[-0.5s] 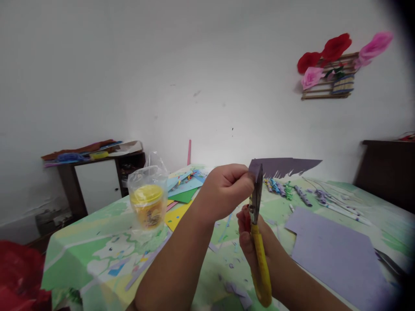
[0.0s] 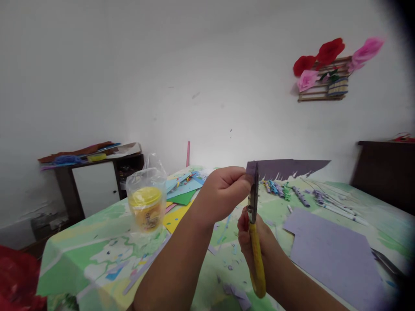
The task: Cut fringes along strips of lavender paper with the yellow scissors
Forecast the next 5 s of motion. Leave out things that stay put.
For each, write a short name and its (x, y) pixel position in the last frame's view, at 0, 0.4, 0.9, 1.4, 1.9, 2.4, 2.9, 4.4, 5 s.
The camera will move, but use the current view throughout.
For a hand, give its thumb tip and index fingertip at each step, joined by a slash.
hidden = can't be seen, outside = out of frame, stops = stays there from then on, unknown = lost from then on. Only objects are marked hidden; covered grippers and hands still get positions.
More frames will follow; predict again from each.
fringed lavender paper strip: (285, 168) (280, 164) (281, 166) (286, 168) (274, 156) (277, 160) (284, 161) (276, 161) (267, 158)
left hand: (250, 179)/(235, 193) (249, 173)/(235, 190) (252, 174)/(237, 191) (250, 176)/(235, 191) (245, 170)/(232, 187) (250, 170)/(241, 190) (248, 171)/(233, 191) (241, 176)/(234, 184) (239, 178)/(230, 185)

